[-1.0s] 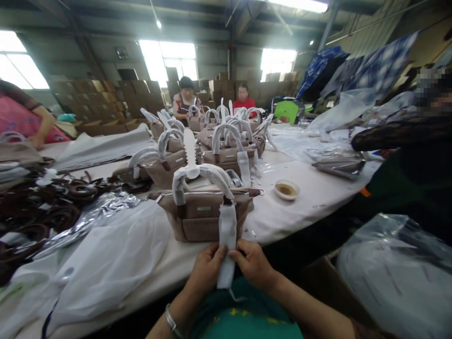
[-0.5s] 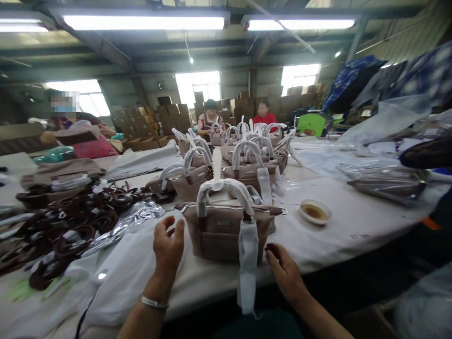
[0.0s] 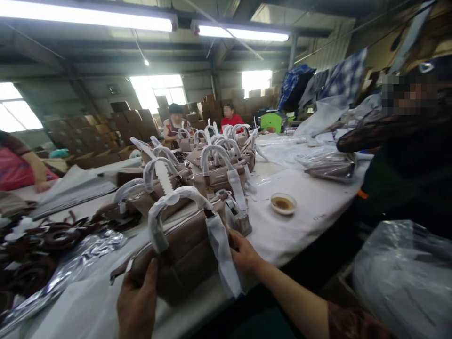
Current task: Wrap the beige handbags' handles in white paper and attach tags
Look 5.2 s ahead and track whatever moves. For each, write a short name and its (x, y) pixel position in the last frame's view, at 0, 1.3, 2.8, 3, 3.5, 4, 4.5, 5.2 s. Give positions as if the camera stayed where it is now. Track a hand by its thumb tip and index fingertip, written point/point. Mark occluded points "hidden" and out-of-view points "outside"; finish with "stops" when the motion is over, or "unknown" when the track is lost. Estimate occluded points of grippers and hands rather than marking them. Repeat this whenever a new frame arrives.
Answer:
beige handbag with paper-wrapped charm: (180, 252) hidden (170, 254) (170, 254) (176, 263) (178, 264) stops
right hand: (228, 249)/(223, 230) (248, 190)/(249, 192) (174, 306)/(164, 301) (171, 299)/(169, 306) (186, 227)/(185, 230) (169, 236)/(165, 238) (171, 245)/(173, 244) (159, 250)/(163, 250)

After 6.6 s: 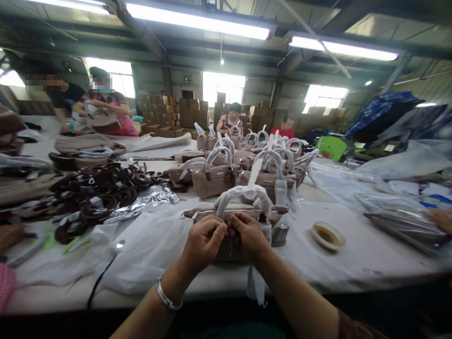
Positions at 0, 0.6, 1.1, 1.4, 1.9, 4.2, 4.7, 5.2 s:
beige handbag with paper-wrapped charm: (233, 234) (232, 232) (231, 231) (232, 231) (231, 232) (328, 199) stops
beige handbag with metal charm and dark cords: (213, 180) (213, 180) (213, 180) (213, 180) (213, 180) (216, 179) (214, 176) (221, 201)
brown hang tag with white label: (229, 247) (227, 242) (229, 246) (230, 246) (232, 245) (328, 208) stops
left hand: (224, 227)/(226, 235) (224, 225)/(227, 225) (223, 221)/(225, 227) (223, 221)/(224, 229) (225, 219)/(228, 226) (228, 145)/(219, 136) (224, 138)/(218, 144) (234, 151)/(225, 159)

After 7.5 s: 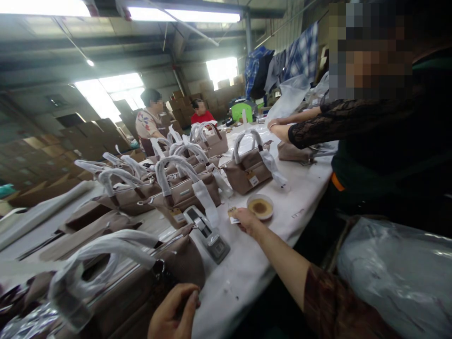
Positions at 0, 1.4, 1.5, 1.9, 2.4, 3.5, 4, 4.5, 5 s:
beige handbag with metal charm and dark cords: (138, 297) (138, 297) (138, 297) (138, 297) (139, 319) (135, 323) (134, 329) (124, 325) outside
brown hang tag with white label: (234, 215) hidden hidden outside hidden outside outside outside outside
left hand: (199, 296)/(200, 295) (196, 308)/(204, 322) (185, 328)/(195, 337) outside outside/(71, 327) outside outside outside outside
right hand: (230, 214)/(231, 218) (174, 314)/(175, 323) (162, 322)/(167, 337) outside (109, 311)/(115, 318) outside outside outside outside

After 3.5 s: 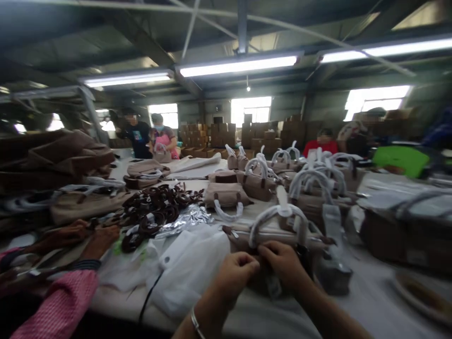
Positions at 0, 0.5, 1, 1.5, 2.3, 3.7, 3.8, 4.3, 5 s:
brown hang tag with white label: (273, 282) (267, 280) (262, 268) (260, 269) (262, 266) (263, 272) (263, 278) (271, 276) hidden
left hand: (260, 266)/(258, 272) (261, 259)/(262, 265) (257, 250)/(258, 256) (264, 252)/(265, 252) (255, 242)/(259, 248) (258, 214)/(258, 212) (267, 209)/(265, 205) (272, 214)/(267, 206) (304, 256)/(305, 257)
right hand: (260, 247)/(259, 254) (266, 255)/(263, 246) (261, 239)/(259, 245) (264, 238)/(263, 242) (262, 239)/(262, 241) (291, 280)/(283, 276) (296, 288)/(289, 284) (333, 280)/(326, 268) (320, 256)/(311, 257)

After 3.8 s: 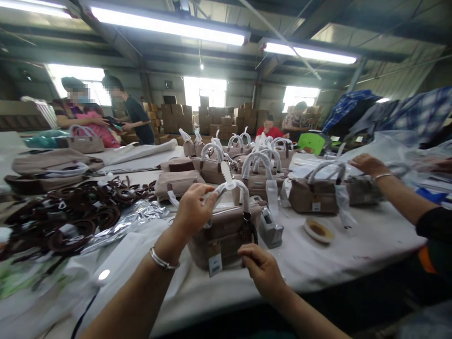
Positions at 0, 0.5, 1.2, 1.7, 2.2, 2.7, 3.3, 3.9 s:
beige handbag with metal charm and dark cords: (225, 235) (237, 233) (228, 234) (226, 234) (228, 231) stops
brown hang tag with white label: (215, 260) (218, 256) hidden hidden hidden hidden (205, 244) (205, 244)
left hand: (216, 194)/(215, 191) (222, 198)/(217, 191) (251, 227)/(251, 228) (253, 229)/(254, 230) (258, 229)/(255, 230) (256, 231)/(256, 235) (255, 236)/(256, 242) (256, 233)/(253, 237)
right hand: (244, 257)/(239, 256) (270, 240)/(266, 233) (262, 224)/(256, 226) (256, 229)/(250, 224) (259, 228)/(259, 232) (255, 244)/(254, 249) (256, 242)/(254, 251) (260, 273)/(253, 257)

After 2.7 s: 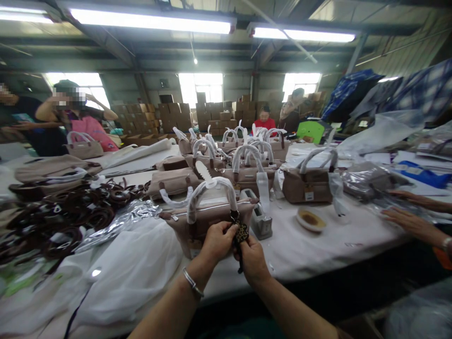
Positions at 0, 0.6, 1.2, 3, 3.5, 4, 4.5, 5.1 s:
white wrapping paper sheet: hidden hidden hidden hidden (370, 299) (248, 292) (251, 291) (245, 275)
right hand: (237, 237)/(236, 242) (237, 235)/(235, 244) (239, 265)/(234, 249) outside (353, 265)/(349, 268) (241, 256)/(243, 239) (250, 264)/(259, 235) (250, 251)/(251, 247)

